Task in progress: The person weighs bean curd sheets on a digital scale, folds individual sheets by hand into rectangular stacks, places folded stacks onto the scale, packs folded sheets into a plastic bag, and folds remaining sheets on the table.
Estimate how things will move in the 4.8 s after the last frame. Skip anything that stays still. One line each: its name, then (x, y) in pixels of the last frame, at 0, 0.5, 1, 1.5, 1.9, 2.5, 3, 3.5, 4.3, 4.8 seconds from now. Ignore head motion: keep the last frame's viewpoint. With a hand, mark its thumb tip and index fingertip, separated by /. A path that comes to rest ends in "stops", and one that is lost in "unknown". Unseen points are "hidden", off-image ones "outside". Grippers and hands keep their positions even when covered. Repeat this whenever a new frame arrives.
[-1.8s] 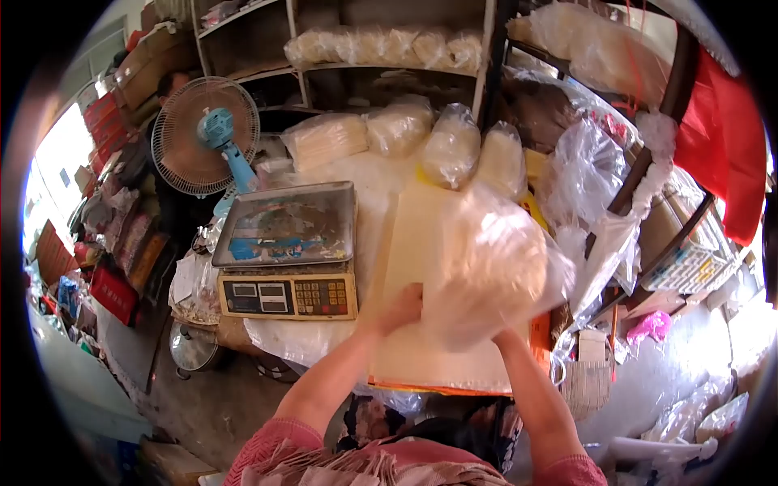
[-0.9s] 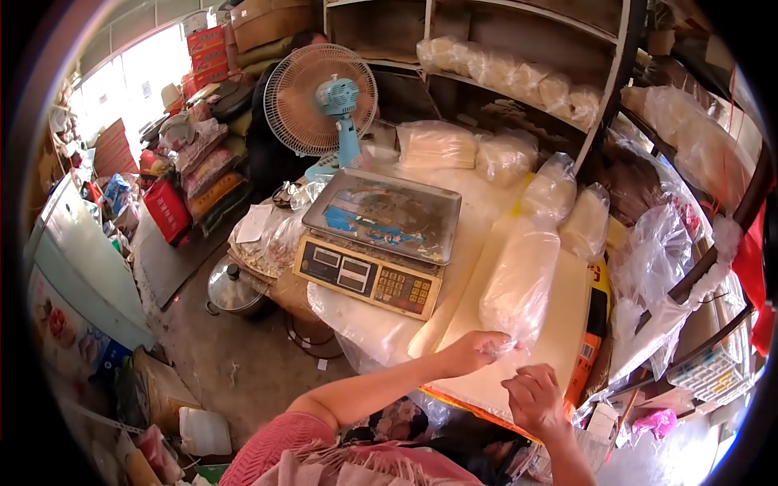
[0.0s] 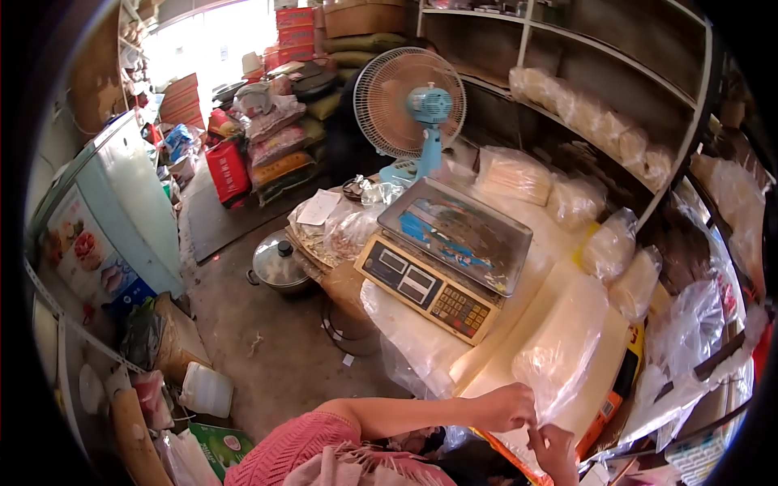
clear plastic bag of folded bean curd sheets: (562, 344) (557, 349) (554, 346) (543, 348) (544, 345) (554, 350) (530, 204) stops
left hand: (523, 422)/(528, 422) (534, 421)/(544, 413) (539, 413)/(538, 407) (534, 412)/(535, 411) (535, 411)/(538, 410) (553, 364)/(551, 359) (559, 312)/(554, 278) (470, 363)/(479, 343) (469, 377)/(477, 366) (463, 364)/(463, 354)
right hand: (533, 430)/(536, 442) (538, 417)/(541, 411) (543, 419)/(556, 406) (537, 425)/(545, 417) (535, 423)/(541, 417) (575, 394)/(580, 383) (581, 362)/(583, 352) (482, 418)/(492, 402) (496, 414)/(503, 404) (496, 417)/(502, 397)

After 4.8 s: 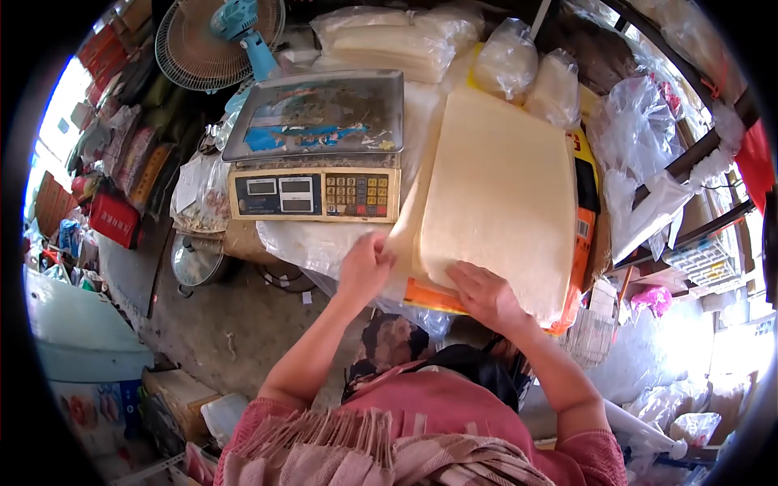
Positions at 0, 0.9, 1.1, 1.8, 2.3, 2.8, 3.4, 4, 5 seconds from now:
pale yellow bean curd sheet: (501, 200) (486, 205) (494, 199) (533, 167) (517, 163) (509, 247) (496, 199) (474, 226) (491, 221)
left hand: (392, 252)/(386, 241) (385, 272)/(395, 263) (426, 287)/(438, 272) (458, 280)/(466, 250) (453, 255)/(457, 217) (428, 232)/(426, 223) (447, 258)/(451, 236) (426, 254)/(415, 208) (475, 224)/(470, 192)
right hand: (462, 294)/(454, 270) (449, 272)/(448, 264) (455, 266)/(452, 250) (584, 151)/(574, 141) (530, 273)/(518, 246) (587, 277)/(587, 265) (529, 260)/(537, 234) (536, 293)/(519, 276) (546, 228)/(558, 216)

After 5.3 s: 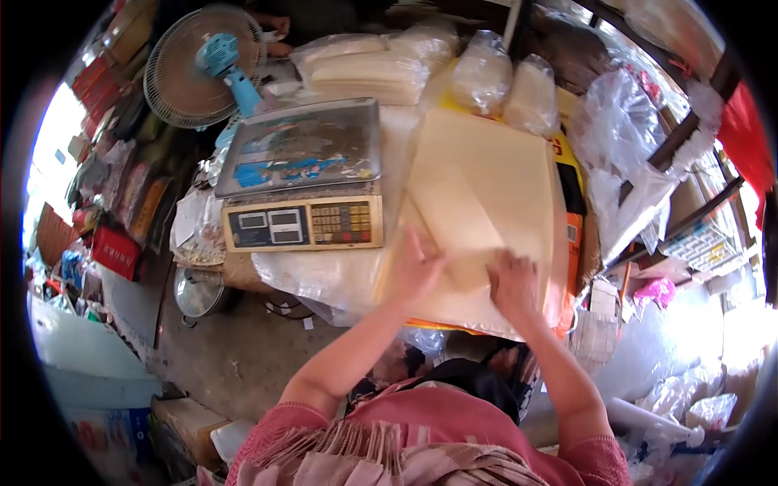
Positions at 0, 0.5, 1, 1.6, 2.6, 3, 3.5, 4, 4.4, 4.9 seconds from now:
pale yellow bean curd sheet: (455, 221) (308, 149) stops
pale yellow bean curd sheet: hidden (472, 227) (469, 223) (494, 211) (550, 120) (641, 31) (465, 215) (501, 256) (488, 210) (476, 209)
left hand: (441, 249)/(416, 217) (301, 183)/(275, 153) (392, 279)/(385, 255) (443, 289)/(442, 273) (469, 213)/(461, 185) (466, 217)/(458, 184) (427, 254)/(441, 234) (407, 265)/(413, 261) (445, 254)/(441, 222) (426, 267)/(426, 249)
right hand: (488, 273)/(494, 252) (428, 313)/(428, 298) (457, 273)/(458, 273) (522, 218)/(526, 207) (604, 83)/(608, 89) unknown

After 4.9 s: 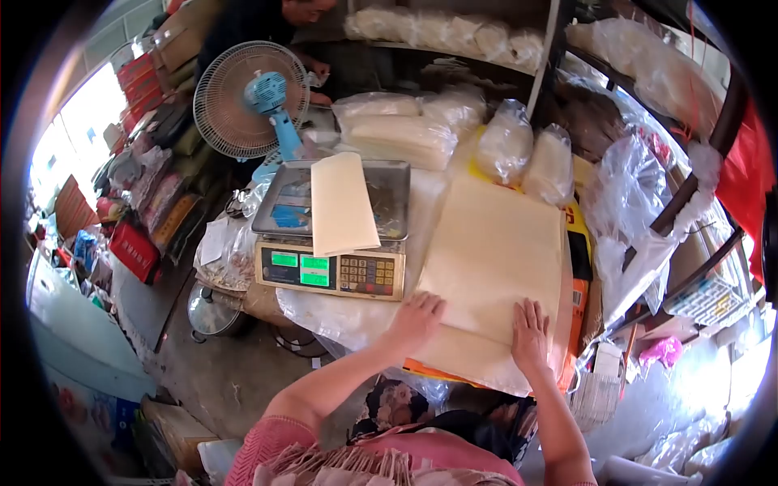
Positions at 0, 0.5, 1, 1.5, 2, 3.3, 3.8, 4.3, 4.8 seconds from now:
pale yellow bean curd sheet: (489, 273) (462, 303) (477, 296) (480, 307) (470, 296) (342, 203) stops
pale yellow bean curd sheet: hidden hidden hidden hidden (502, 261) (491, 281) (569, 212) (491, 299) (494, 281)
left hand: (439, 323)/(441, 306) (427, 316)/(415, 284) (445, 337)/(446, 304) (441, 301)/(434, 277) (456, 309)/(439, 275) (431, 348)/(442, 335) (436, 343)/(448, 321) (425, 328)/(430, 314) (447, 340)/(454, 318)
right hand: (514, 329)/(520, 306) (520, 354)/(503, 336) (508, 329)/(528, 302) (525, 326)/(530, 318) (501, 326)/(511, 305) (457, 342)/(458, 321) (577, 273)/(565, 243) (536, 344)/(535, 337) (514, 296)/(518, 274)

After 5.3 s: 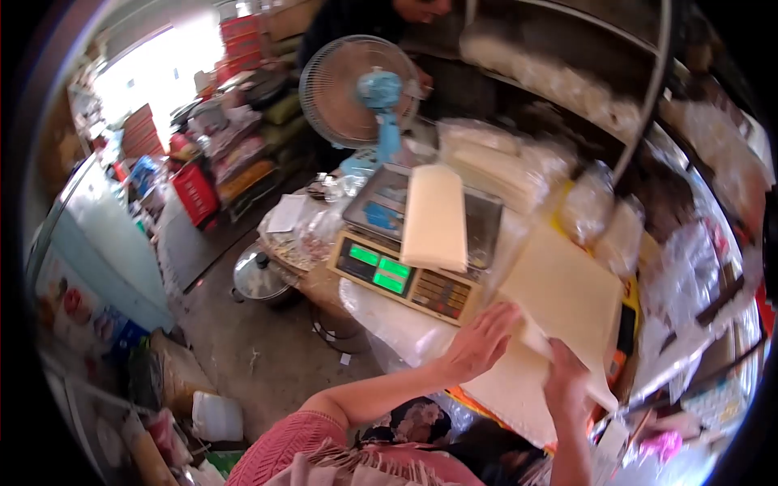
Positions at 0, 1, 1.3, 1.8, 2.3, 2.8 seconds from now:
pale yellow bean curd sheet: (547, 346) (533, 355) (537, 346) (534, 365) (439, 221) (451, 233)
left hand: (502, 345)/(509, 312) (493, 345)/(495, 322) (517, 335)/(522, 314) (508, 375)/(509, 341) (427, 229)/(425, 210) (451, 311)/(464, 303)
right hand: (553, 369)/(551, 346) (560, 391)/(568, 375) (563, 357)/(584, 341) (536, 375)/(551, 354) (507, 381)/(510, 368) (490, 386)/(494, 380)

